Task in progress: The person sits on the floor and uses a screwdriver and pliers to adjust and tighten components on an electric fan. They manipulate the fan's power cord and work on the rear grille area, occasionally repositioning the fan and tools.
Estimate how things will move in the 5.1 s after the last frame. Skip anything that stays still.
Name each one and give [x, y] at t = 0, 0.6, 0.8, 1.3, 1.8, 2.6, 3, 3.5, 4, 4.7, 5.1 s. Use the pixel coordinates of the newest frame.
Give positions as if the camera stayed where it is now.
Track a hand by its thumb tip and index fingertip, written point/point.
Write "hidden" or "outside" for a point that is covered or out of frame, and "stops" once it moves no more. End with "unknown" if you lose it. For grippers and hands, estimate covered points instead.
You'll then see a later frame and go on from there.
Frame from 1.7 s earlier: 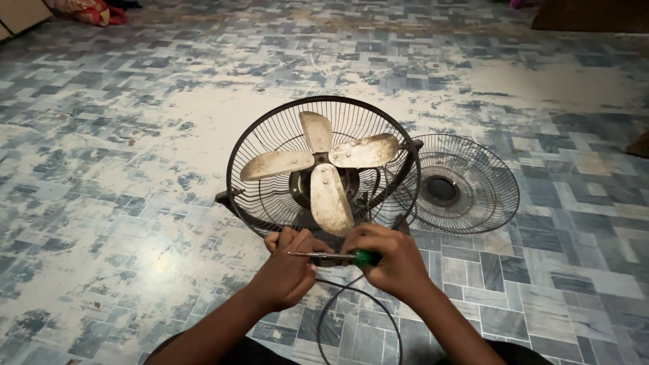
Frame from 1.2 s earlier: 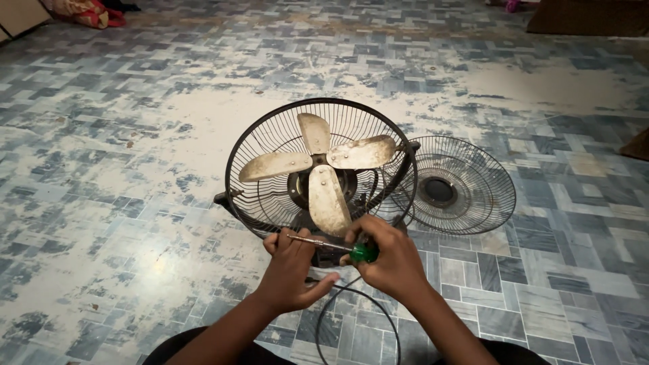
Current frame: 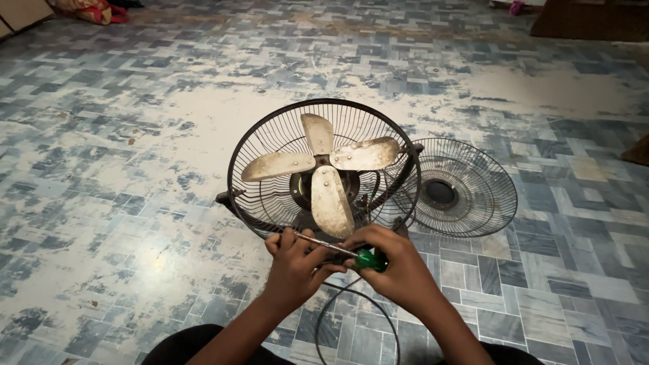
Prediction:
green-handled screwdriver: [355, 254] [423, 261] [412, 265] [403, 267] [399, 265] [403, 263] [400, 273] [401, 264] [402, 269] [396, 273] [396, 272]
right hand: [349, 268]/[348, 246] [428, 275]/[421, 254] [421, 280]/[412, 262] [413, 279]/[400, 260] [422, 282]/[399, 262] [412, 273]/[402, 254] [402, 275]/[400, 265] [411, 274]/[404, 256] [412, 284]/[411, 261] [403, 285]/[406, 266] [397, 272]/[409, 283]

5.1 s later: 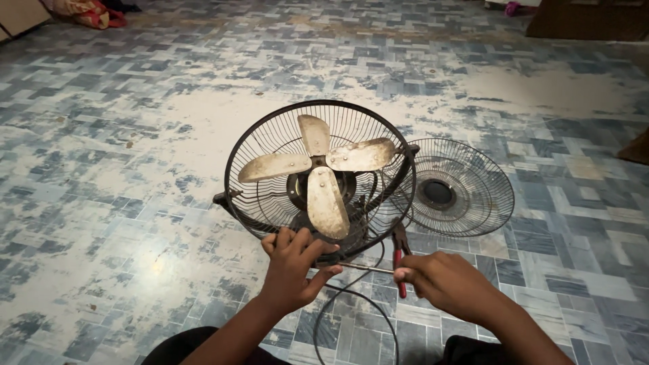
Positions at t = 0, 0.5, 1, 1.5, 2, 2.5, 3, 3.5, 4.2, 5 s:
left hand: [342, 270]/[331, 250] [343, 271]/[334, 251] [343, 272]/[332, 251] [320, 283]/[331, 252] [306, 274]/[333, 249] stops
right hand: [394, 271]/[407, 283] [397, 276]/[394, 256] [389, 299]/[396, 263] [398, 270]/[395, 252] [400, 270]/[396, 255] [401, 282]/[400, 262] [397, 272]/[395, 256] [407, 278]/[403, 262] [406, 276]/[401, 255] [400, 284]/[402, 269]

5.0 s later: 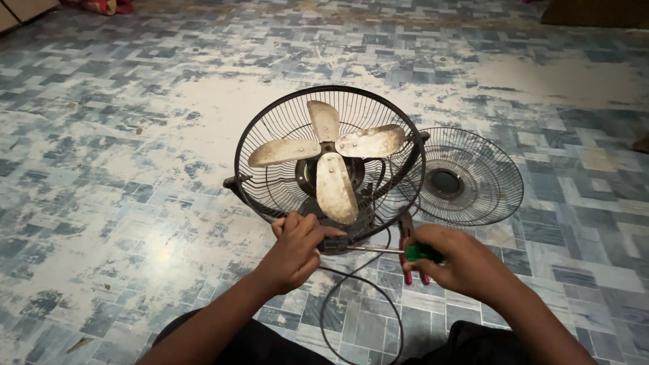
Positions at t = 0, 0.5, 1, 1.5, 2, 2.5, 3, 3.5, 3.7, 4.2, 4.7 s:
right hand: [408, 268]/[409, 253] [405, 283]/[405, 256] [405, 259]/[397, 253] [410, 270]/[408, 249] [398, 267]/[398, 240] [404, 249]/[418, 261] [403, 266]/[416, 253] [406, 251]/[414, 269] [402, 273]/[401, 257] [402, 253]/[399, 238] [405, 254]/[404, 252]

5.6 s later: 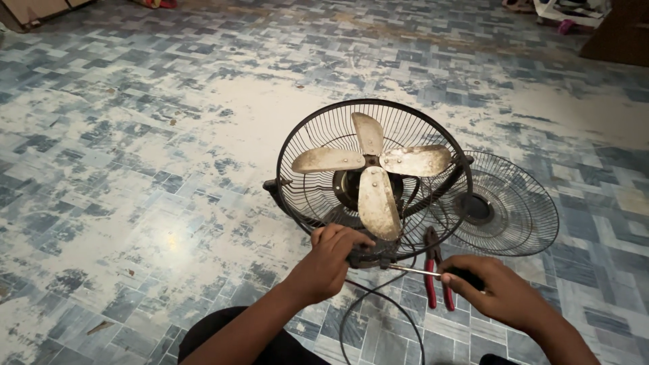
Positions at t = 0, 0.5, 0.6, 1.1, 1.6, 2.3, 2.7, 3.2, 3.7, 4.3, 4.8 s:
green-handled screwdriver: [439, 275] [442, 275] [442, 276] [441, 275] [442, 278] [435, 271] [454, 275] [449, 273] stops
left hand: [340, 263]/[369, 242] [329, 261]/[367, 243] [327, 260]/[370, 242] [335, 267]/[376, 238] [339, 263]/[373, 237] [343, 266]/[380, 246] [341, 266]/[378, 243] [332, 269]/[373, 240] [338, 263]/[312, 226] [291, 226]/[279, 216] [290, 231]/[284, 220]
right hand: [441, 277]/[439, 273] [433, 285]/[441, 282] [433, 284]/[442, 283] [432, 281]/[441, 279] [432, 281]/[438, 284] [430, 278]/[433, 273] [422, 277]/[422, 250] [402, 277]/[406, 250] stops

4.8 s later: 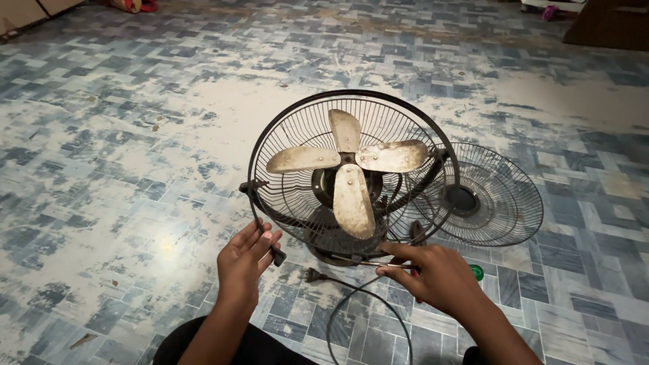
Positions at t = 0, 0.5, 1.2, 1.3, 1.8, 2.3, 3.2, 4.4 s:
green-handled screwdriver: [424, 268] [423, 269] [418, 272] [421, 270] [420, 273] [417, 273] [424, 274] [415, 283]
black fan guard rim ring: [354, 175] [341, 181] [332, 175] [333, 175] [333, 180] [332, 178] [336, 181] [336, 183]
left hand: [267, 235]/[262, 224] [243, 244]/[244, 234] [230, 230]/[230, 221] [229, 231]/[229, 221] [223, 234]/[228, 226] [225, 216]/[228, 212] [233, 219]/[236, 212] [237, 219]/[239, 209]
right hand: [378, 273]/[381, 247] [377, 273]/[380, 246] [380, 275]/[377, 242] [381, 274]/[380, 242] [379, 277]/[378, 247] [381, 278]/[381, 245] [418, 261]/[410, 242] [408, 268]/[400, 255]

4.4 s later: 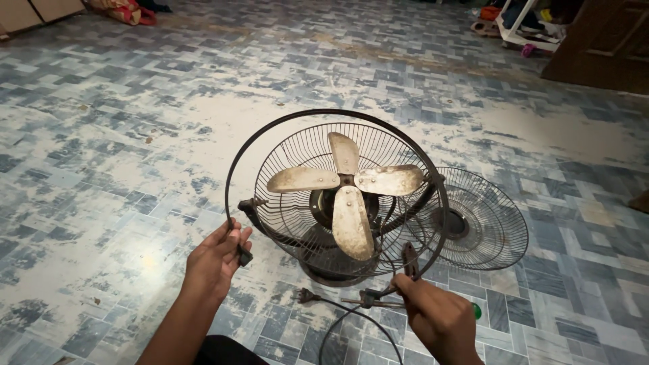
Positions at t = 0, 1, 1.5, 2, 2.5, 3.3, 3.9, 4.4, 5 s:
black fan guard rim ring: [337, 203] [336, 206] [333, 208] [337, 209] [345, 207] [345, 203] stops
left hand: [235, 234]/[237, 224] [232, 233]/[234, 225] [220, 247]/[226, 239] [230, 267]/[237, 256] [262, 270]/[266, 264] [292, 261]/[286, 265] [298, 260]/[288, 264] stops
right hand: [407, 291]/[399, 278] [411, 294]/[402, 277] [407, 293]/[397, 278] [406, 293]/[395, 278] [406, 293]/[389, 275] [397, 292]/[376, 264] [400, 294]/[377, 264] [402, 293]/[376, 259] [402, 292]/[378, 258]

